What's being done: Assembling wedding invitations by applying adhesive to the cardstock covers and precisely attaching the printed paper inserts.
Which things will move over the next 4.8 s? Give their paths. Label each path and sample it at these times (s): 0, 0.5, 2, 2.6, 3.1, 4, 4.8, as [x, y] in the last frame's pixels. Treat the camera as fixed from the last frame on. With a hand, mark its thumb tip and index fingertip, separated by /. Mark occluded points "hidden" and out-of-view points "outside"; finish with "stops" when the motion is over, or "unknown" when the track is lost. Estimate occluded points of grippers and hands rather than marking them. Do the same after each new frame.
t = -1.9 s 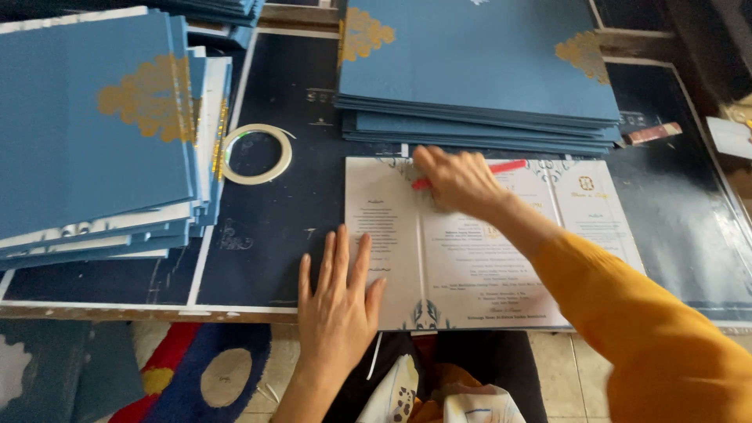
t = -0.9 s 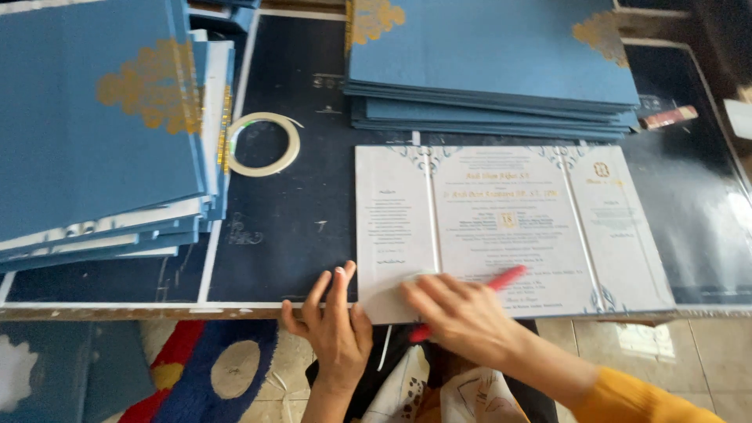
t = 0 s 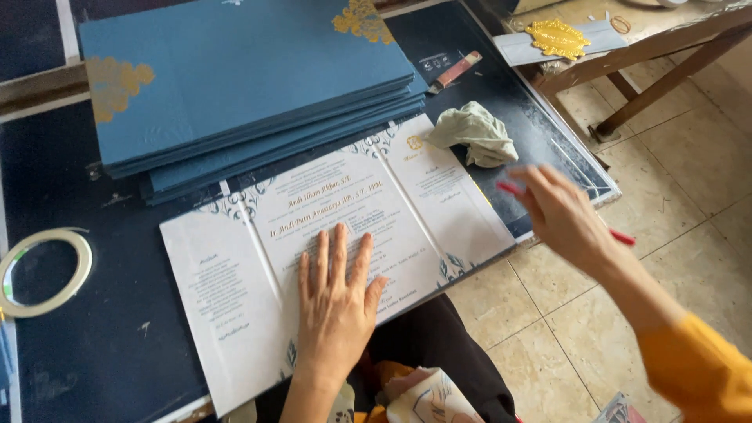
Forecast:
red pen-like tool: [566, 213] [463, 131] [438, 155] [356, 235] [269, 228] [412, 314] [469, 274]
left hand: [385, 280]/[366, 233] [386, 279]/[370, 231] [381, 279]/[361, 232] [376, 345]/[384, 319] [385, 337]/[386, 322] [249, 288]/[210, 260] [253, 288]/[213, 261]
right hand: [517, 194]/[501, 179] [431, 134]/[424, 143] [386, 146]/[388, 154] [334, 241]/[298, 247] [238, 249]/[203, 247] [348, 285]/[315, 271] [441, 279]/[407, 241]

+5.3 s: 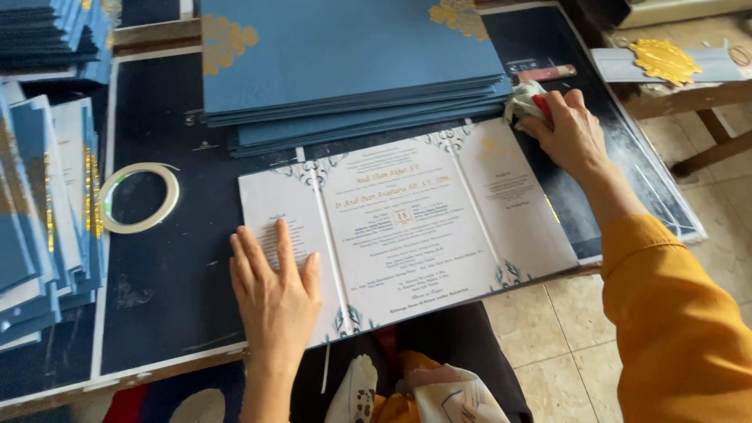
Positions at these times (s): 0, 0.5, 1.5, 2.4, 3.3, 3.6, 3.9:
red pen-like tool: [543, 107] [306, 204] [392, 338] [602, 181] [576, 154] [569, 147] [571, 157]
crumpled pale green cloth: [526, 103] [259, 197] [322, 306] [564, 146] [564, 137] [564, 135] [565, 144]
blue invitation with attached white insert: [403, 227] [403, 227] [403, 227] [403, 229] outside outside outside
left hand: [314, 258]/[278, 220] [243, 262]/[191, 237] [259, 267]/[205, 235] [408, 315]/[418, 298] unknown
right hand: [524, 123]/[541, 102] [265, 218]/[285, 215] [361, 319]/[362, 319] [550, 163]/[575, 144] [541, 155]/[537, 144] [556, 158]/[554, 142] [557, 159]/[574, 142]

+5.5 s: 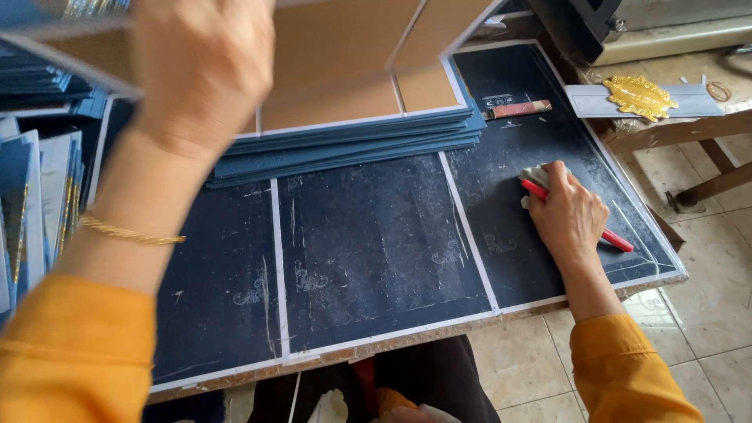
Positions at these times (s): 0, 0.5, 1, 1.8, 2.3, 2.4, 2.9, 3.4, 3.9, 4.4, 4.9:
red pen-like tool: [576, 215] [575, 214] [552, 217] [324, 155] [350, 192] [377, 226] [360, 320] [438, 274] [474, 150] [471, 158] [536, 323]
blue cover with brown cardboard inside: [282, 41] [346, 292] [343, 273] [337, 265] stops
left hand: outside/[242, 29] [335, 266]/[340, 238] [399, 360]/[391, 291] [393, 343]/[389, 290] [393, 330]/[392, 274] [369, 314]/[379, 276] [289, 270]/[281, 235] [267, 286]/[267, 249] [413, 294]/[403, 250] [413, 293]/[403, 249] [411, 285]/[411, 245]
right hand: [529, 196]/[549, 175] [510, 181]/[559, 150] [517, 189]/[513, 171] [298, 184]/[280, 189] [288, 212]/[292, 216] [305, 250]/[311, 246] [332, 348]/[294, 345] [393, 296]/[358, 288] [405, 169]/[415, 165] [406, 174]/[415, 170] [453, 328]/[460, 331]

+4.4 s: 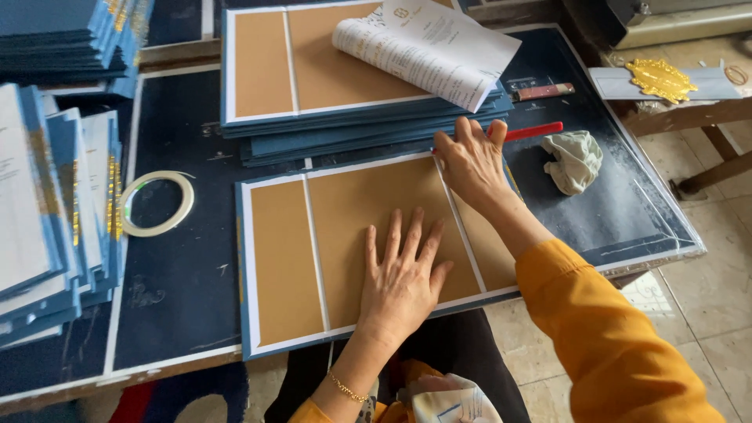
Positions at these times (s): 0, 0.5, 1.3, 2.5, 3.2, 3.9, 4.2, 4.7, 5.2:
red pen-like tool: [502, 137] [571, 289] [498, 120] hidden [581, 233] [594, 239] [596, 233] [582, 241] [579, 250]
white printed paper insert: [429, 49] [429, 49] [427, 48] [577, 266] [364, 202] [397, 224] [396, 220] [393, 226] [383, 236]
left hand: [451, 264]/[441, 223] [449, 257]/[448, 220] [436, 258]/[434, 230] [484, 338]/[483, 282] [225, 304]/[214, 307] [248, 315]/[240, 318] [251, 316]/[239, 319] [248, 285]/[242, 242] [236, 277]/[234, 238]
right hand: [436, 154]/[445, 149] [490, 297]/[496, 300] [457, 111]/[459, 112] [513, 335]/[505, 289] [551, 247]/[570, 260] [561, 254]/[567, 251] [568, 252]/[568, 244] [557, 258]/[568, 269] [546, 264]/[556, 271]

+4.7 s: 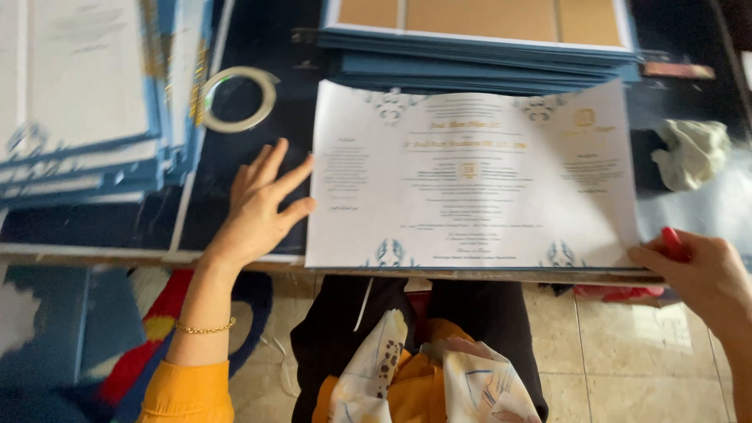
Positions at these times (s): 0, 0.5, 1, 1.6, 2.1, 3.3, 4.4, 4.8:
red pen-like tool: [673, 243] [671, 251] [661, 254] [652, 295] [655, 294] [661, 294] [544, 187] [553, 249]
left hand: [311, 203]/[314, 159] [301, 193]/[306, 154] [304, 192]/[307, 152] [612, 165]/[600, 113] [618, 161]/[607, 106] [518, 259]/[517, 196] [519, 288]/[515, 222] [525, 283]/[514, 216]
right hand: [636, 255]/[645, 269] [626, 257]/[636, 267] [626, 257]/[651, 273] [620, 249]/[628, 262] [623, 247]/[631, 266] [635, 255]/[648, 275] [539, 130]/[543, 145] [543, 200]/[540, 190]

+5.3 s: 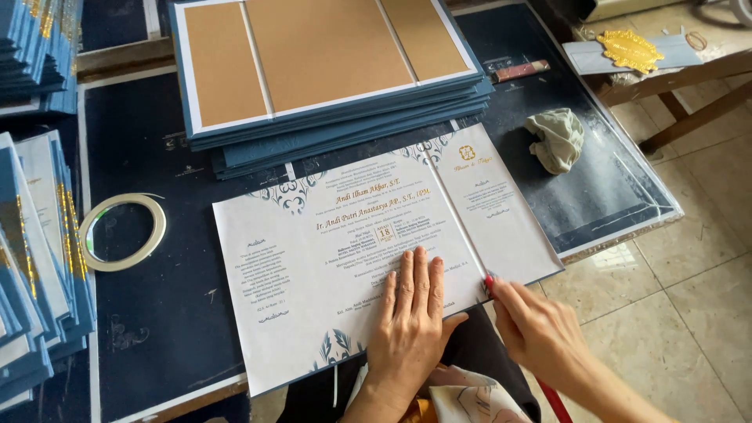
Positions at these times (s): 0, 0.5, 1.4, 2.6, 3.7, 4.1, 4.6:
red pen-like tool: [529, 355] [512, 294] [377, 411] [320, 239] [454, 171] [366, 294] [509, 218]
left hand: [469, 312]/[437, 257] [397, 327]/[413, 263] [294, 337]/[276, 311] [289, 344]/[282, 315] [289, 383]/[293, 367] [286, 393]/[298, 362] [279, 317]/[287, 306]
right hand: [500, 303]/[491, 287] [486, 251]/[488, 245] [354, 363]/[346, 326] [291, 197]/[296, 193] [406, 160]/[385, 143] [307, 296]/[285, 270] [464, 163]/[472, 174]

